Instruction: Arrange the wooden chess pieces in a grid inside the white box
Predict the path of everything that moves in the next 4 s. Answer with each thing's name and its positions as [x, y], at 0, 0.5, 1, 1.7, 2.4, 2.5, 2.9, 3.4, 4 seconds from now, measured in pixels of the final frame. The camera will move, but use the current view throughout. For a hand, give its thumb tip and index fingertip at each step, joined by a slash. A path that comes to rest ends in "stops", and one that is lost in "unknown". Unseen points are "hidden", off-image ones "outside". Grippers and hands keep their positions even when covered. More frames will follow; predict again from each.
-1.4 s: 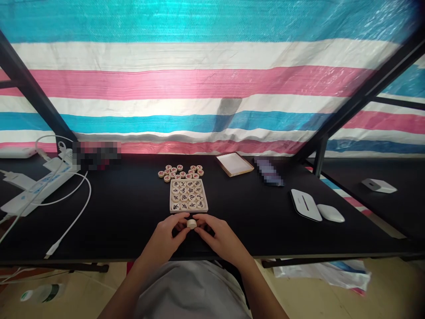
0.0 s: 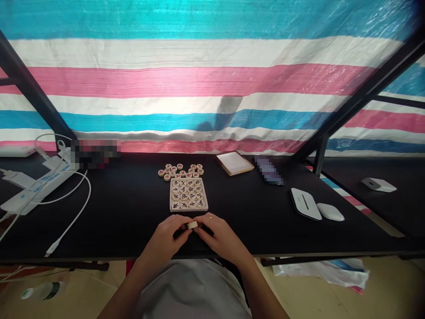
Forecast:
white square box of chess pieces: [189, 194] [189, 194] [189, 194] [189, 194] [189, 194] [189, 194] [189, 194] [185, 191] [185, 183]
round wooden chess piece: [193, 225] [192, 228] [194, 227] [172, 188] [174, 183] [172, 166] stops
left hand: [189, 230]/[195, 226] [193, 230]/[197, 226] [192, 233]/[196, 225] [173, 192]/[173, 186] [175, 186]/[179, 184] [172, 181]/[178, 177] [161, 177]/[165, 173] [159, 179]/[165, 172] [163, 178]/[166, 173]
right hand: [196, 228]/[191, 226] [196, 231]/[194, 229] [197, 225]/[196, 229] [198, 223]/[196, 227] [198, 224]/[195, 227] [197, 224]/[195, 228] [196, 225]/[192, 225] [184, 225]/[181, 213] [180, 209]/[178, 202]

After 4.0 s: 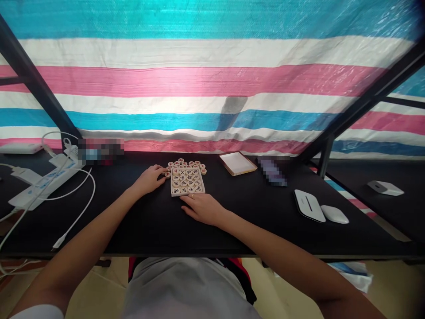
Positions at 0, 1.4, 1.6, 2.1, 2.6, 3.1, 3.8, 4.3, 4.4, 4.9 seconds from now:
round wooden chess piece: [204, 171] [209, 175] [211, 185] [192, 195] [192, 199] stops
left hand: [165, 177]/[168, 171] [192, 207]/[184, 209] [191, 206]/[185, 208] [193, 209]/[193, 199] [192, 206]/[192, 202] [189, 204]/[196, 190] [189, 202]/[199, 196] [186, 204]/[190, 203] stops
right hand: [182, 208]/[180, 200] [208, 178]/[208, 177] [210, 189]/[212, 186] [198, 211]/[202, 207] [196, 193]/[196, 179] [207, 186]/[202, 174] [205, 185]/[201, 182] stops

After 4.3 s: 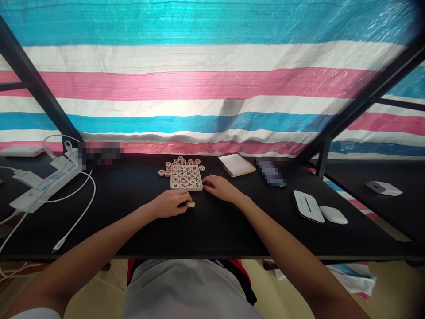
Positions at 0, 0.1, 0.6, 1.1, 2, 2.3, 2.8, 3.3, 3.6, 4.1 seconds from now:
left hand: [186, 205]/[190, 205] [185, 205]/[189, 205] [188, 204]/[192, 203] [184, 206]/[188, 205] [188, 195]/[193, 196] [191, 199]/[193, 198] [192, 200]/[193, 195] [190, 205]/[194, 195] stops
right hand: [205, 187]/[201, 185] [204, 187]/[202, 185] [205, 187]/[202, 185] [204, 187]/[201, 185] [205, 188]/[202, 184] [205, 187]/[202, 185] [196, 203]/[194, 197] [194, 203]/[195, 202] [195, 203]/[194, 201] [195, 203]/[192, 200]

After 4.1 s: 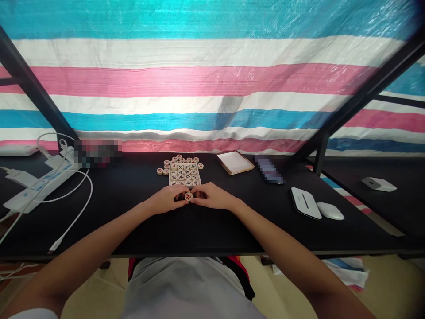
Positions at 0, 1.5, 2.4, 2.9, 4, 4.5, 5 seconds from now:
round wooden chess piece: [188, 196] [173, 172] stops
round wooden chess piece: [159, 171] hidden [159, 172] [164, 199] [191, 199] [191, 198] [191, 194]
left hand: [188, 202]/[190, 196] [176, 177]/[178, 173] [161, 176]/[164, 174] [163, 204]/[159, 201] [189, 205]/[190, 199] [188, 201]/[188, 200] [190, 203]/[191, 193]
right hand: [193, 201]/[191, 199] [197, 191]/[192, 187] [198, 188]/[195, 187] [197, 198]/[202, 200] [193, 201]/[193, 202] [193, 203]/[193, 201] [192, 197]/[195, 202]

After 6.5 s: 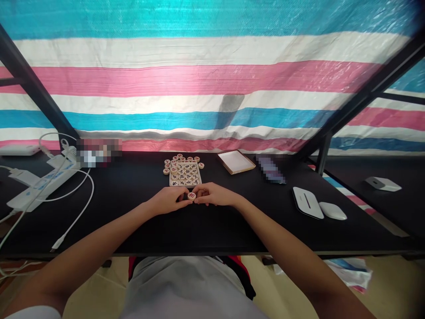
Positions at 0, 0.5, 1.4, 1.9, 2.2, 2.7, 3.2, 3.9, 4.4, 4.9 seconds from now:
round wooden chess piece: [192, 196] [191, 196] [193, 198] [191, 197] [191, 197] [190, 196] [175, 176] stops
round wooden chess piece: [166, 171] [166, 171] [166, 171] [166, 171] [166, 171] [166, 171] [166, 171] [166, 171] [166, 173] [170, 194]
left hand: [190, 202]/[187, 199] [188, 201]/[188, 199] [188, 201]/[189, 198] [192, 199]/[189, 200] [190, 202]/[192, 195] [191, 203]/[191, 195] [177, 182]/[177, 174] [175, 179]/[175, 177] [166, 178]/[168, 172] [172, 199]/[164, 198]

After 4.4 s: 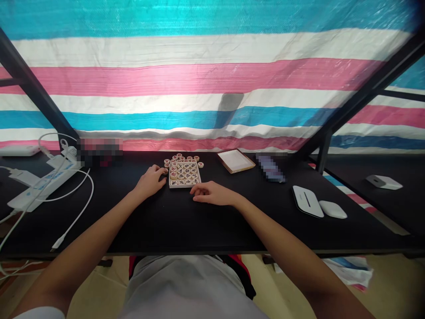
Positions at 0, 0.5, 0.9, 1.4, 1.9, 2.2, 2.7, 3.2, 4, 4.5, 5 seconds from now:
round wooden chess piece: [165, 173] [169, 194] [186, 199] [190, 198] [191, 196] stops
left hand: [165, 178]/[167, 172] [172, 199]/[163, 198] [185, 203]/[185, 201] [189, 203]/[190, 202] [190, 201]/[185, 199] [188, 200]/[185, 199] [188, 201]/[188, 198] [188, 200]/[186, 199] [189, 196]/[188, 197] [187, 195]/[188, 192] [185, 198]/[189, 193]

